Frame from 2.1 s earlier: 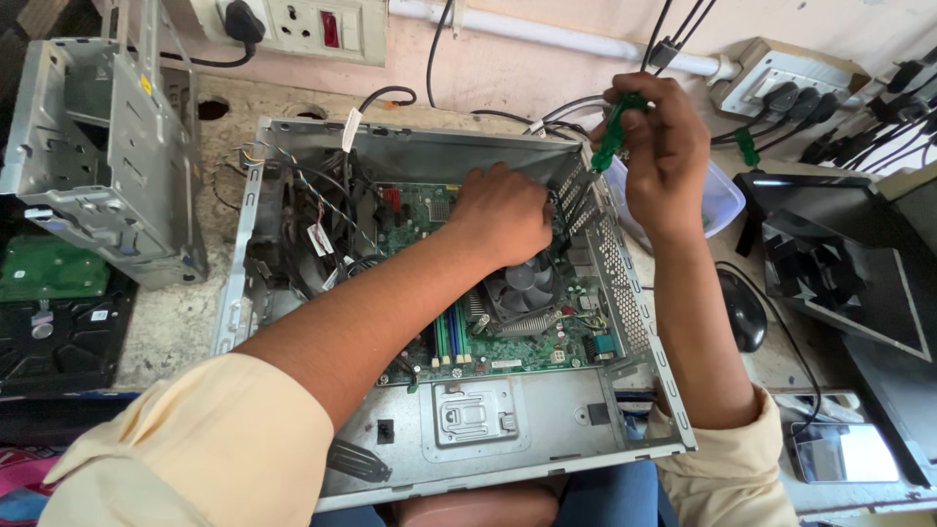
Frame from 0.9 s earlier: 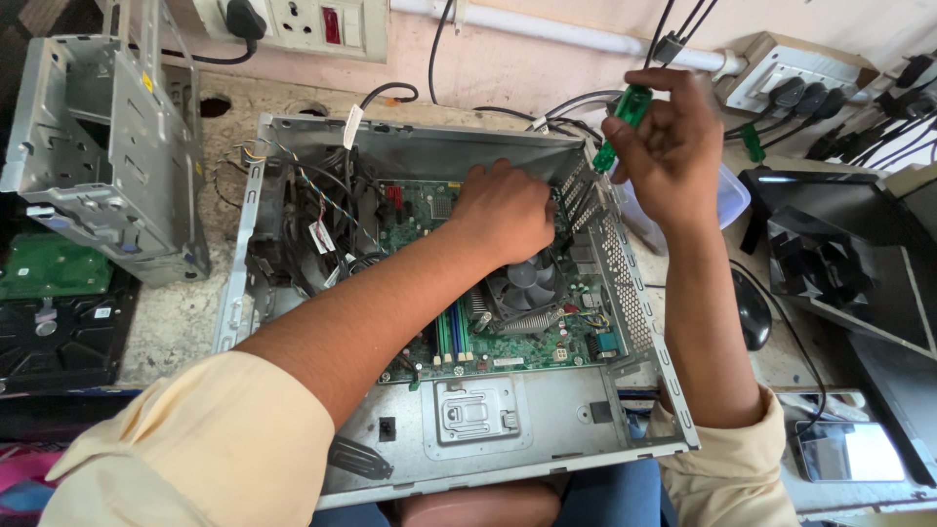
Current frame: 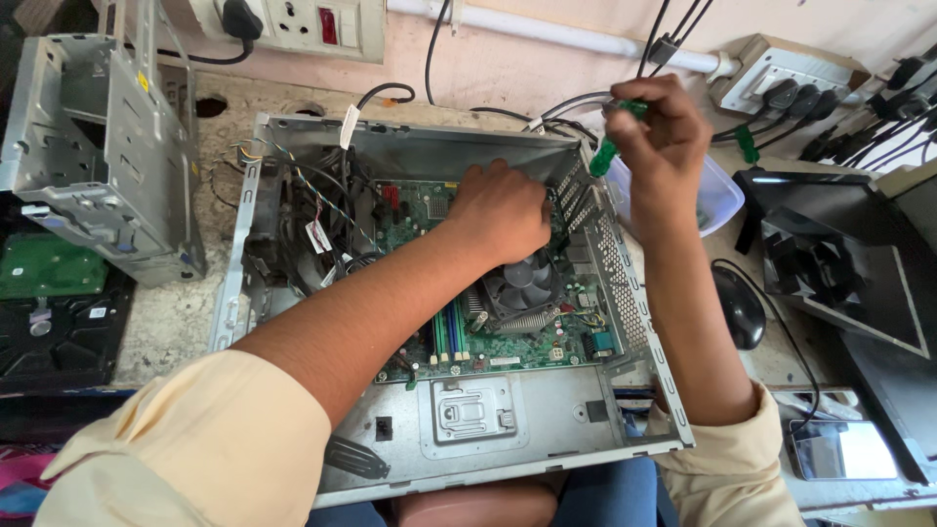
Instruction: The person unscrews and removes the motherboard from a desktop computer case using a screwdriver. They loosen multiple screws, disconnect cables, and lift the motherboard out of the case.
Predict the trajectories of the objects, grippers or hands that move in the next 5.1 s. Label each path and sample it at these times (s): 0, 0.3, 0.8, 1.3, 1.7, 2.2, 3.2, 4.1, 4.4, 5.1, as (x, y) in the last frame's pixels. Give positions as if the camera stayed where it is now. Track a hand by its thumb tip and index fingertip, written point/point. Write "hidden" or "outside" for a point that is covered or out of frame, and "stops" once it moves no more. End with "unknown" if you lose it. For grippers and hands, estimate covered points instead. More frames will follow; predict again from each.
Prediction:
right hand: (611, 106)/(616, 92) (579, 158)/(611, 87) (582, 150)/(602, 85) (587, 145)/(611, 83) (589, 145)/(612, 84) (589, 147)/(614, 86) (607, 161)/(610, 96) (583, 135)/(599, 91) (586, 133)/(605, 83) (638, 106)/(618, 97)

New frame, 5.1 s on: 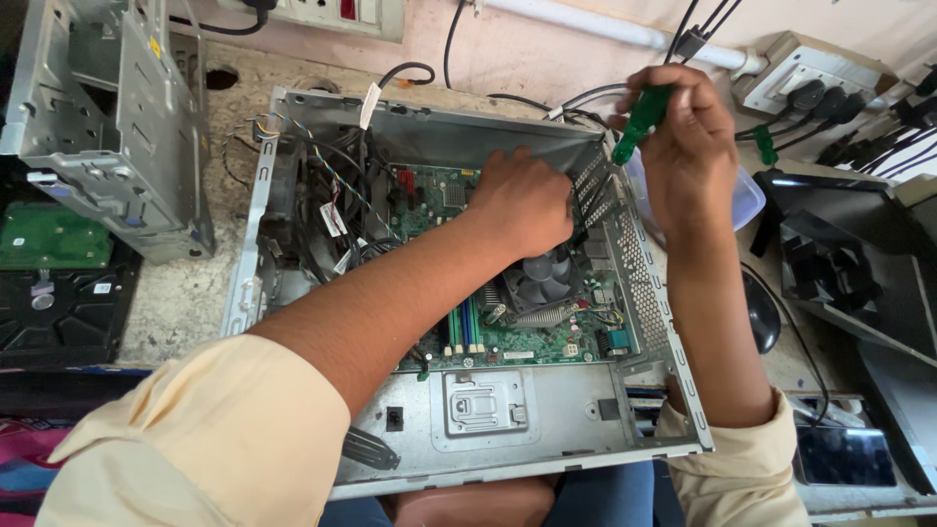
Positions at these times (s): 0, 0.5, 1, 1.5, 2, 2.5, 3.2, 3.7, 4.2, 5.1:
green-handled screwdriver: (631, 135) (640, 136) (632, 140) (630, 132) (644, 127) (669, 125) (679, 122) (671, 121) (682, 123) (660, 134)
left hand: (557, 214)/(545, 209) (557, 214)/(542, 207) (558, 214)/(544, 208) (557, 210)/(541, 209) (557, 213)/(539, 207) (553, 212)/(547, 200) (560, 206)/(555, 202) (559, 208)/(554, 201) (559, 207)/(554, 202) (584, 253)/(577, 245)
right hand: (678, 97)/(657, 86) (636, 102)/(660, 74) (655, 98)/(647, 83) (612, 122)/(641, 71) (636, 104)/(674, 62) (684, 84)/(730, 49) (691, 83)/(744, 50) (685, 83)/(735, 57) (701, 81)/(755, 58) (670, 90)/(723, 67)

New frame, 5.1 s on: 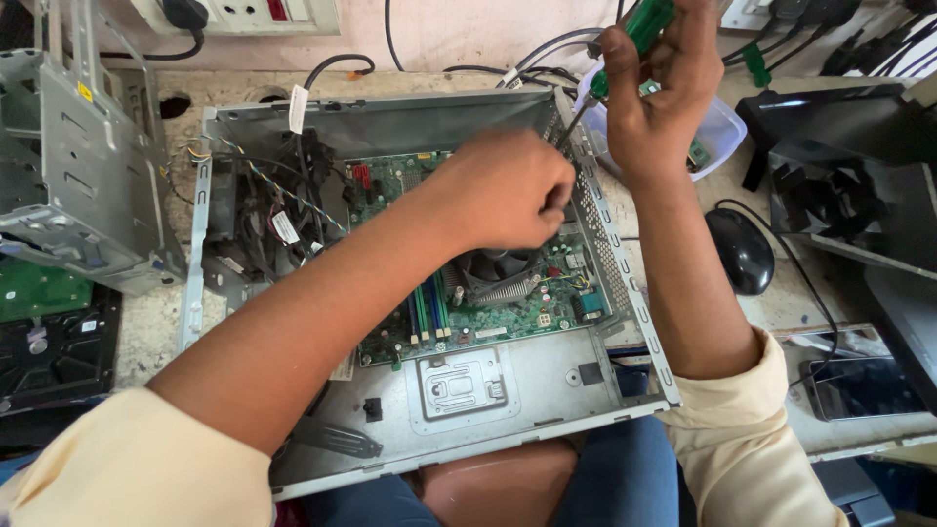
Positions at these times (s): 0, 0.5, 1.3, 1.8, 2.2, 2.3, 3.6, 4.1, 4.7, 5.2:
green-handled screwdriver: (606, 76) (597, 76) (592, 79) (622, 70) (718, 44) (739, 36) (737, 33) (677, 42) (572, 71) (577, 69)
left hand: (551, 219)/(543, 212) (517, 342)/(536, 329) (516, 321)/(535, 315) (540, 327)/(551, 312) (623, 246)/(625, 226) (628, 249)/(631, 228) (594, 220)/(586, 191) (498, 186)/(490, 160) (447, 157)/(442, 130) (443, 149)/(432, 128)
right hand: (606, 26)/outside (590, 40)/(627, 9) (578, 46)/(618, 19) (630, 22)/outside (745, 14)/outside (761, 13)/outside (781, 10)/outside outside (552, 64)/outside (557, 58)/outside

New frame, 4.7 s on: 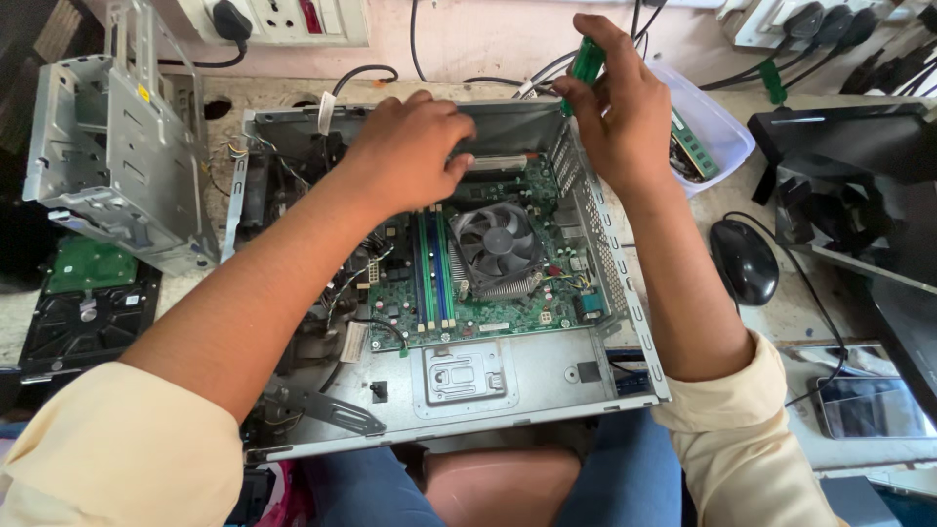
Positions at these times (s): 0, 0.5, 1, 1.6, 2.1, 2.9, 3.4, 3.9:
right hand: (558, 81)/(585, 25) (563, 77)/(590, 18) (553, 72)/(605, 12) (589, 46)/(592, 25) outside/(605, 47) (588, 17)/(582, 27) (602, 8)/(590, 25) (602, 15)/(587, 18)

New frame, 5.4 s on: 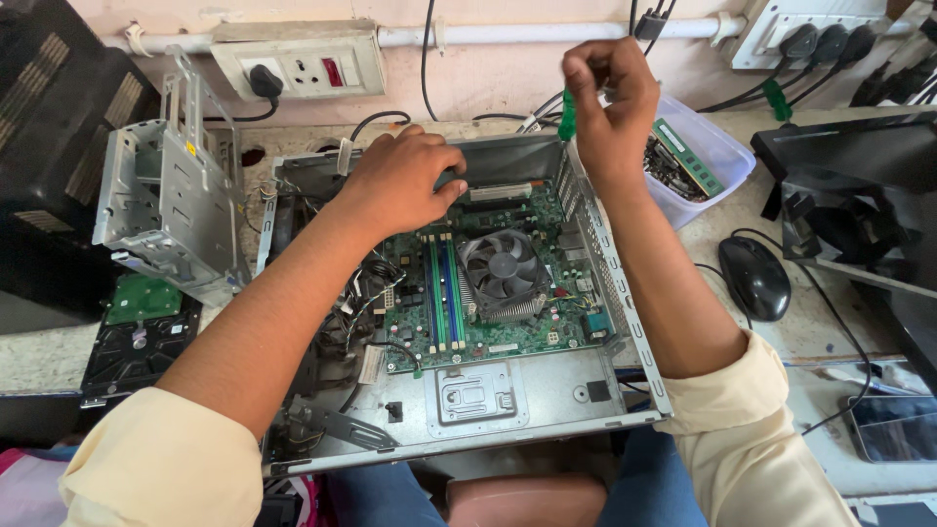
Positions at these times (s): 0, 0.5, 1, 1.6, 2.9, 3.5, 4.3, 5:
green-handled screwdriver: (568, 117) (566, 112) (565, 113) (573, 93) (615, 81) (637, 74) (668, 63) (536, 97)
left hand: (461, 191)/(452, 177) (461, 192)/(452, 178) (462, 190)/(453, 177) (470, 205)/(468, 176) (553, 345)/(567, 336) (585, 310)/(594, 297) (639, 249)/(640, 220) (464, 160)/(453, 132)
right hand: (573, 57)/(577, 65) (590, 47)/(565, 57) (567, 63)/(564, 47) (613, 41)/(604, 8) (681, 38)/(682, 56) unknown

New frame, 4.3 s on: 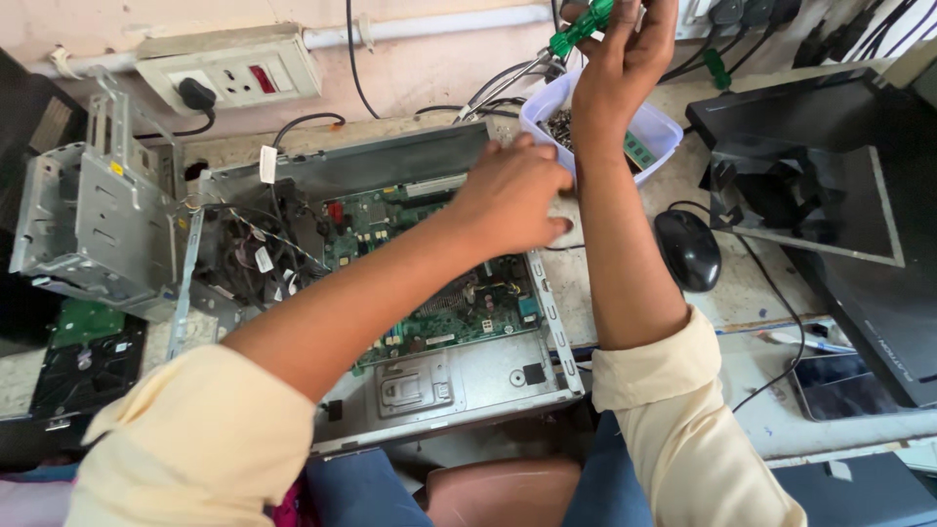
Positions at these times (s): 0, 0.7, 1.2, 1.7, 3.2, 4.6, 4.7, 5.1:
green-handled screwdriver: (568, 40) (431, 87) (349, 109) (330, 114) (340, 123) (318, 102) (322, 109) (336, 117)
left hand: (559, 230)/(559, 200) (377, 156)/(366, 129) (373, 156)/(362, 148) (364, 157)/(353, 153) (362, 143)/(336, 112) (362, 148)/(357, 132) (361, 145)/(354, 127) (346, 130)/(348, 112)
right hand: outside (441, 38)/outside (337, 77)/(315, 35) (318, 98)/(298, 57) (309, 74)/(319, 87) (280, 100)/(290, 84) (278, 94)/(274, 71) (306, 99)/(301, 69)

